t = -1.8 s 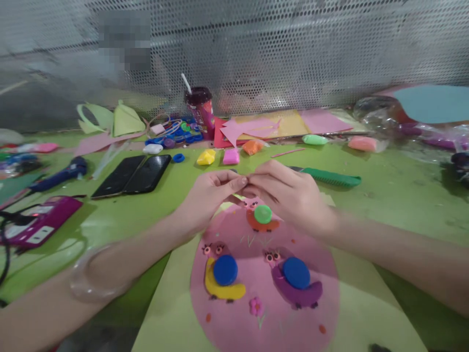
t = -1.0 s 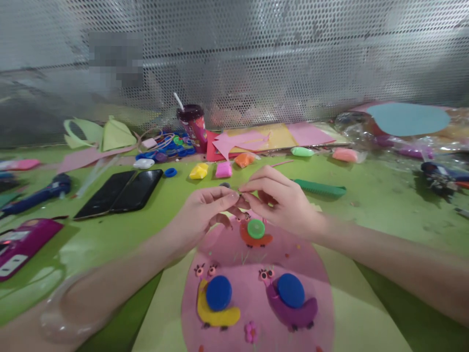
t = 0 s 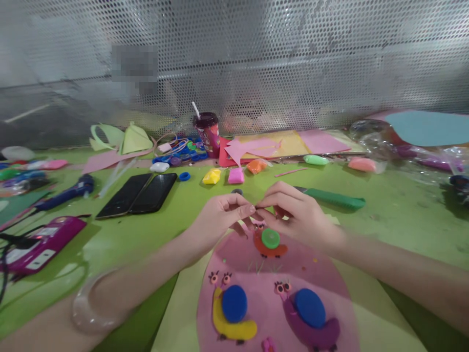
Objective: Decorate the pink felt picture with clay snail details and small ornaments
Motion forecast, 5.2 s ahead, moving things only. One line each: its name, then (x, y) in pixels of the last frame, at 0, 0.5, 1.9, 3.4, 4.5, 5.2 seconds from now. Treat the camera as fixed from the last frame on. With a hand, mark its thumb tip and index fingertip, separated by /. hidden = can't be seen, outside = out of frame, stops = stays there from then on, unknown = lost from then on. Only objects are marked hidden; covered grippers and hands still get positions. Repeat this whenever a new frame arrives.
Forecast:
small piece of black clay: (256, 207) (252, 203) (256, 209) (257, 209) (281, 189) (285, 185)
left hand: (260, 209)/(255, 216) (260, 205)/(253, 214) (258, 210)/(253, 215) (253, 204)/(252, 214) (281, 187)/(280, 191) (280, 181)/(284, 182)
right hand: (262, 209)/(260, 210) (263, 211)/(252, 207) (268, 212)/(260, 210) (300, 203)/(295, 207) (299, 201)/(295, 206) (305, 195)/(293, 198)

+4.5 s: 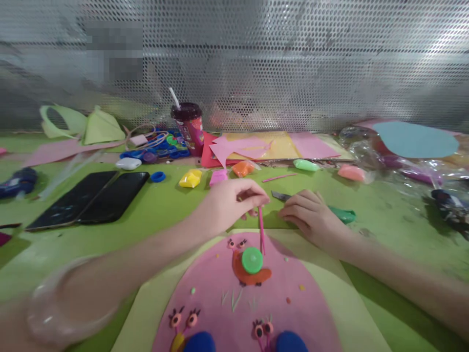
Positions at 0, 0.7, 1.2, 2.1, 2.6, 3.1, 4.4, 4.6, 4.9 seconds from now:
small piece of black clay: (267, 200) (272, 195) (286, 211) (289, 217) (286, 216) (283, 212) stops
tiny black clay ball: (281, 217) (280, 206) hidden hidden hidden hidden hidden hidden hidden
left hand: (267, 199)/(266, 202) (267, 191)/(271, 191) (283, 211)/(285, 217) (288, 217)/(286, 221) (284, 217)/(282, 223) (281, 210)/(279, 215) (283, 213)/(283, 219) stops
right hand: (287, 214)/(282, 218) (293, 207)/(280, 209) (293, 214)/(285, 211) (297, 218)/(293, 219) (296, 219)/(290, 221) (299, 215)/(293, 215) (292, 213)/(284, 210) (292, 214)/(286, 209) (293, 215)/(287, 215)

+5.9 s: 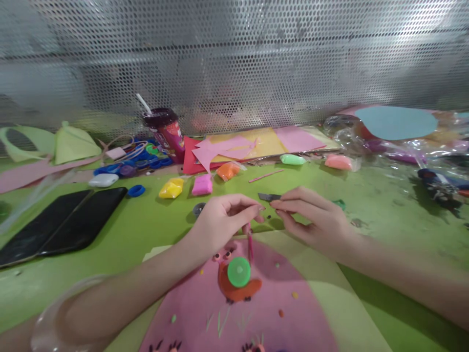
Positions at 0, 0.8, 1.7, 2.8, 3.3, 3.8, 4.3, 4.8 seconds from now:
small piece of black clay: (262, 208) (259, 207) (258, 205) (268, 216) (269, 213) (271, 220) stops
tiny black clay ball: (273, 205) (278, 214) (278, 217) hidden hidden hidden hidden hidden
left hand: (261, 208)/(263, 213) (258, 206)/(259, 210) (258, 203)/(260, 207) (267, 217)/(271, 203) (268, 218)/(264, 217) (272, 223)/(263, 221) stops
right hand: (281, 211)/(273, 210) (278, 209)/(278, 213) (277, 212)/(277, 216) (274, 218)/(268, 220) (278, 220)/(275, 218) (277, 222)/(278, 223) (278, 223)/(277, 223) (280, 225)/(276, 227)

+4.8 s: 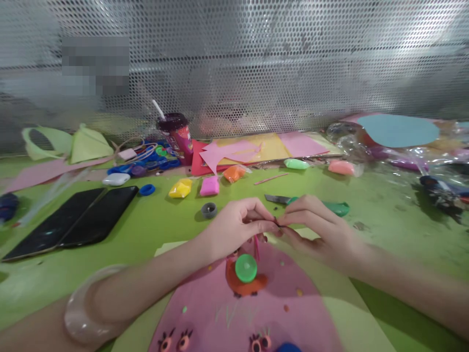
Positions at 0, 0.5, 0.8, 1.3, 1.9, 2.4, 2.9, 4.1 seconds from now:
small piece of black clay: (277, 223) (277, 223) (279, 224) (277, 223) (267, 208) (264, 203) (264, 203) (283, 222)
left hand: (278, 226)/(270, 222) (277, 226)/(270, 223) (278, 225)/(270, 222) (276, 226)/(270, 223) (266, 207)/(260, 207) (264, 205)/(258, 207) (263, 202)/(257, 205) (279, 222)/(276, 210)
right hand: (286, 225)/(282, 226) (286, 225)/(282, 226) (284, 225)/(283, 226) (284, 223)/(281, 225) (290, 210)/(285, 211) (288, 211)/(287, 215) (290, 212)/(286, 215) (292, 226)/(285, 220)

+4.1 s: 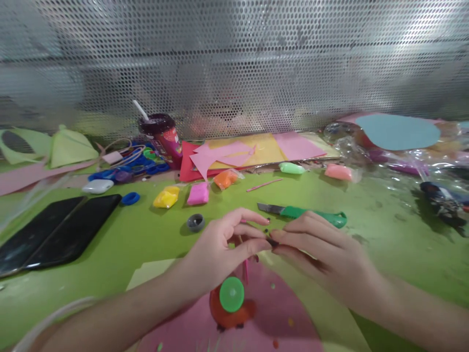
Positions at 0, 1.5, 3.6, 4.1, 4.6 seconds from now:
small piece of black clay: (272, 242) (271, 247) (264, 254) stops
left hand: (268, 242)/(266, 226) (269, 249)/(268, 250) unknown
right hand: (282, 248)/(274, 242) (283, 243)/(276, 247) (280, 255)/(270, 260) stops

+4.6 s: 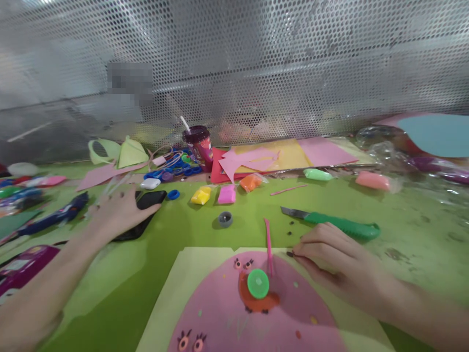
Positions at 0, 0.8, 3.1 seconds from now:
small piece of black clay: (290, 254) (303, 248) (303, 222)
left hand: (163, 194)/(145, 182) (310, 252)/(303, 262) unknown
right hand: (305, 255)/(297, 258) (315, 251)/(305, 249) (309, 223)/(303, 225)

